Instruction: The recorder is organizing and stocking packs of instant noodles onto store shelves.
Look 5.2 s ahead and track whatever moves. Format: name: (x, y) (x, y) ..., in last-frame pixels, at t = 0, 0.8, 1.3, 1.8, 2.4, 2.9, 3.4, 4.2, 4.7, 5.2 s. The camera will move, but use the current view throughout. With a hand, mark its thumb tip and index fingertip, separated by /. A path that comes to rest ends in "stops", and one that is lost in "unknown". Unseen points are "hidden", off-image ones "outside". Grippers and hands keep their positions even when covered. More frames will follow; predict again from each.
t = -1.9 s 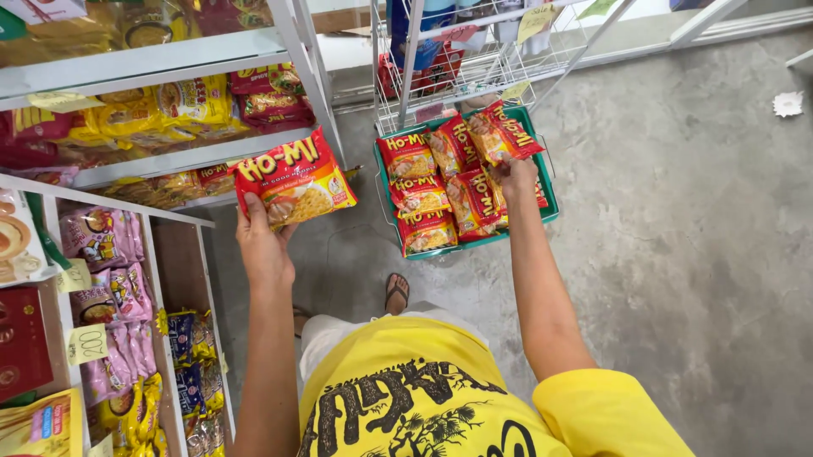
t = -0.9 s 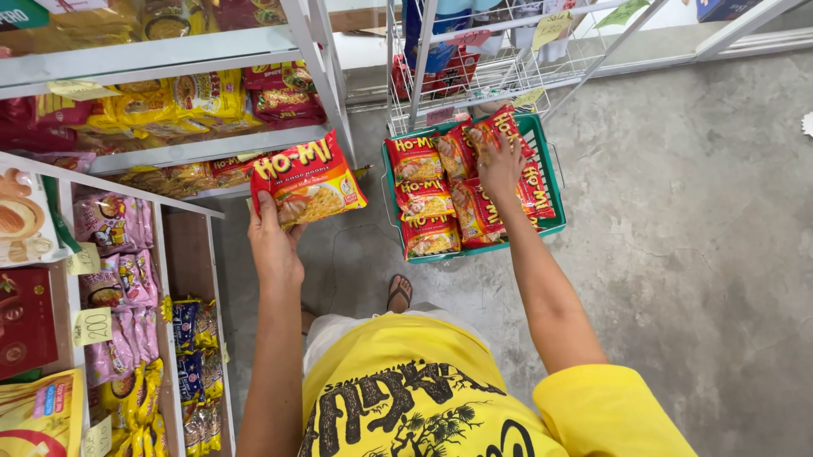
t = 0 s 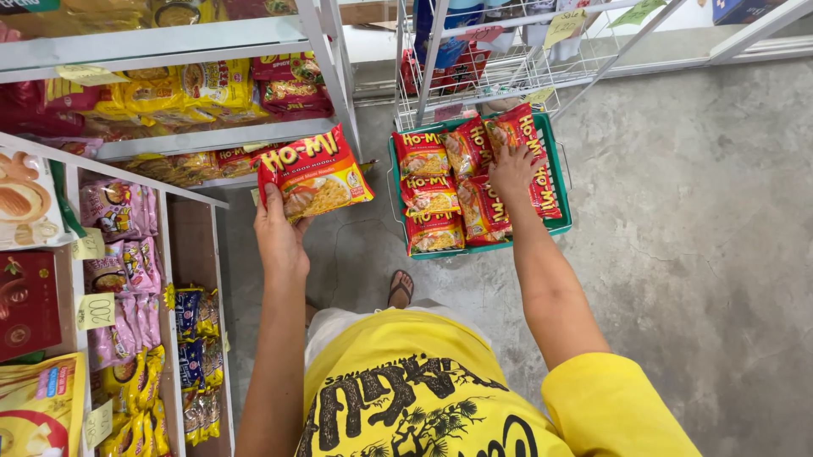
red Ho-Mi noodle pack: (513, 136) (509, 130) (505, 132) (507, 131) (507, 131) (507, 131) (507, 131) (507, 131) (499, 125) (497, 127)
red Ho-Mi noodle pack: (314, 176) (344, 179) (343, 178) (359, 191) (392, 171) (471, 140) (467, 143) (455, 148) stops
left hand: (265, 186)/(277, 177) (300, 180)/(311, 171) (304, 178)/(315, 169) (332, 180)/(335, 172) (329, 181)/(336, 173) (295, 187)/(302, 177) (295, 190)/(303, 179) (284, 186)/(307, 173) (265, 190)/(283, 176) (271, 188)/(289, 175)
right hand: (489, 163)/(504, 145) (490, 163)/(496, 148) (482, 151)/(491, 142) (380, 174)/(383, 164) (421, 164)/(427, 160) (489, 146)/(497, 144) (478, 152)/(488, 127) (470, 157)/(465, 134) (490, 146)/(492, 126) (486, 147)/(494, 132)

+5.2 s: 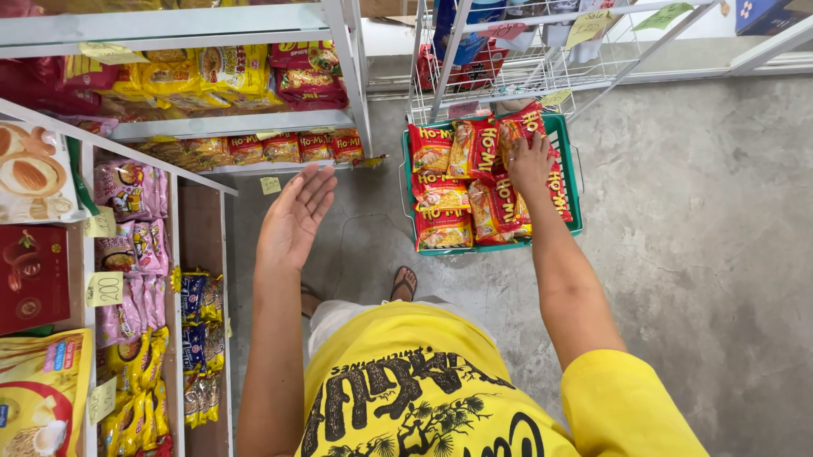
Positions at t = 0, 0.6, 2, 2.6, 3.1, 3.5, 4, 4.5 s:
left hand: (297, 180)/(315, 168) (303, 185)/(320, 172) (323, 185)/(340, 174) (313, 187)/(330, 176) (311, 188)/(329, 175) (310, 188)/(327, 176) (282, 193)/(299, 180) (248, 198)/(265, 184)
right hand: (508, 152)/(518, 139) (466, 173)/(451, 158) (509, 163)/(511, 133) (510, 162)/(530, 138) (508, 156)/(536, 135) (455, 176)/(449, 157) (462, 177)/(456, 163) (454, 148)/(451, 143)

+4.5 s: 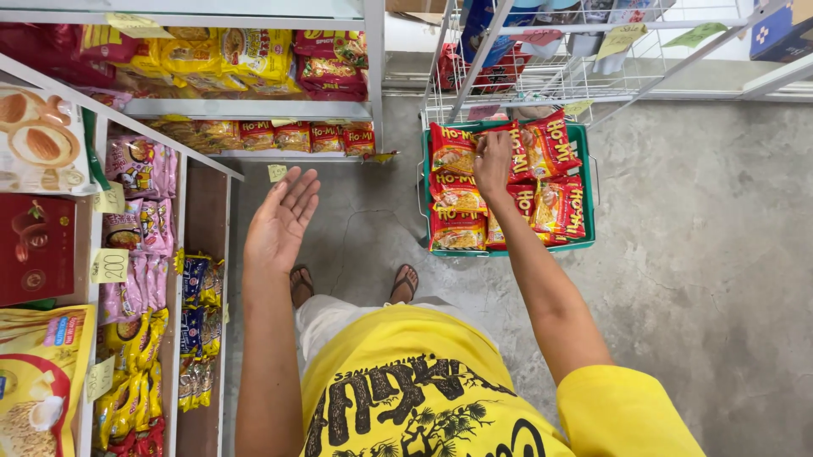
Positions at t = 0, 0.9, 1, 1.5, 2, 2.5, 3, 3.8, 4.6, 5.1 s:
red Ho-Mi noodle pack: hidden hidden hidden (288, 129) (288, 129) (288, 129) (288, 129) (288, 129) (322, 138) (323, 142)
left hand: (281, 184)/(298, 171) (199, 172)/(215, 162) (195, 170)/(210, 159) (195, 160)/(211, 153) (231, 166)/(241, 159) (271, 185)/(264, 175) (259, 160)/(274, 166) (295, 157)/(292, 154) (305, 161)/(299, 154) (302, 160)/(297, 155)
right hand: (483, 152)/(481, 147) (348, 160)/(360, 162) (342, 159)/(353, 161) (317, 159)/(325, 159) (337, 177)/(322, 145) (352, 175)/(341, 156) (332, 155)/(338, 147) stops

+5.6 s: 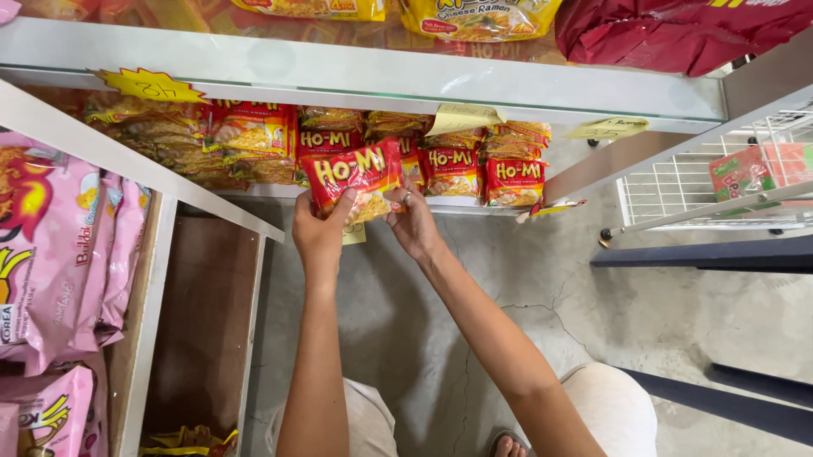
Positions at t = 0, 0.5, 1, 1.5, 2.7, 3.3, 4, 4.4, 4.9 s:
red Ho-Mi noodle pack: (354, 182) (297, 175) (262, 163) (269, 159) (431, 168) (357, 228) hidden hidden hidden
red Ho-Mi noodle pack: (406, 163) (406, 163) (406, 163) (380, 167) (449, 196) (419, 219) hidden hidden hidden
left hand: (349, 193)/(325, 188) (303, 180)/(299, 186) (297, 178)/(289, 172) (299, 176)/(290, 172) (388, 195)/(382, 187) (351, 261)/(336, 265) outside/(405, 395) unknown
right hand: (389, 196)/(382, 175) (429, 192)/(419, 190) (405, 166)/(408, 167) (394, 176)/(397, 170) (440, 194)/(435, 188) (432, 213)/(428, 209) (636, 341)/(618, 315) unknown

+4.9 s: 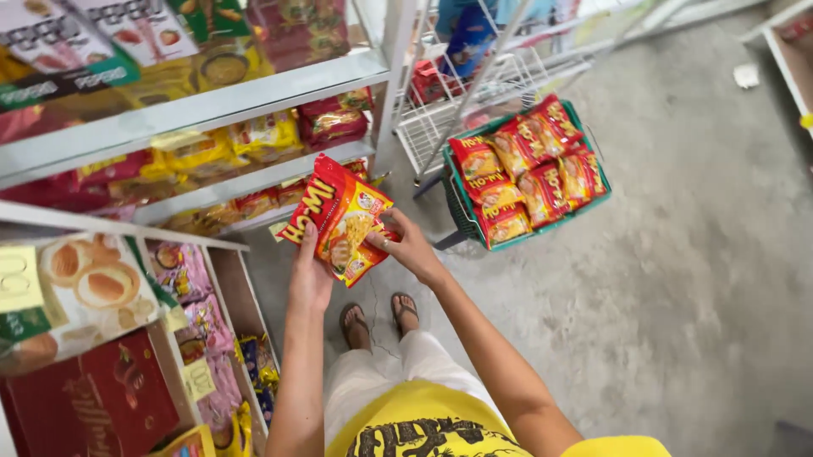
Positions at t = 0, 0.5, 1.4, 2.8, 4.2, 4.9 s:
red Ho-Mi noodle pack: (335, 218) (407, 246) (570, 185) (544, 159) (524, 168) (527, 174)
red Ho-Mi noodle pack: (366, 249) (412, 252) (538, 208) (553, 186) (568, 179) (588, 177)
left hand: (308, 227)/(323, 210) (358, 237)/(369, 217) (493, 186)/(496, 176) (480, 176)/(472, 170) (467, 186)/(458, 178) (471, 184)/(462, 182)
right hand: (369, 234)/(374, 219) (418, 249)/(416, 243) (550, 196)/(543, 185) (564, 171)/(569, 164) (546, 196)/(553, 173) (535, 203)/(551, 163)

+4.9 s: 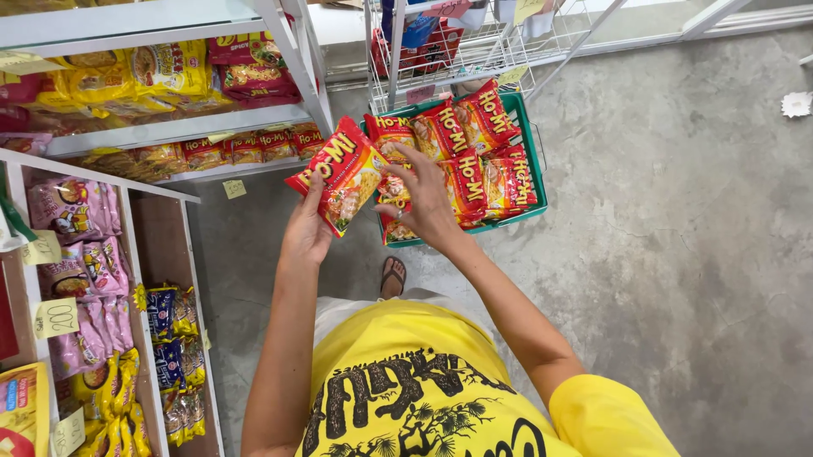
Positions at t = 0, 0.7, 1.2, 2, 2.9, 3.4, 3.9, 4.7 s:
red Ho-Mi noodle pack: (339, 175) (378, 151) (385, 156) (384, 148) stops
left hand: (313, 175)/(324, 170) (311, 186)/(324, 176) (287, 195)/(301, 182) (281, 202)/(294, 191) (286, 201)/(300, 190) (317, 189)/(330, 179) (308, 192)/(322, 183) (274, 202)/(288, 190)
right hand: (378, 208)/(388, 166) (405, 163)/(388, 134) (408, 165)/(385, 143) (411, 172)/(398, 137) (387, 174)/(378, 146) (478, 179)/(515, 163) (454, 171)/(476, 150) (394, 179)/(388, 167)

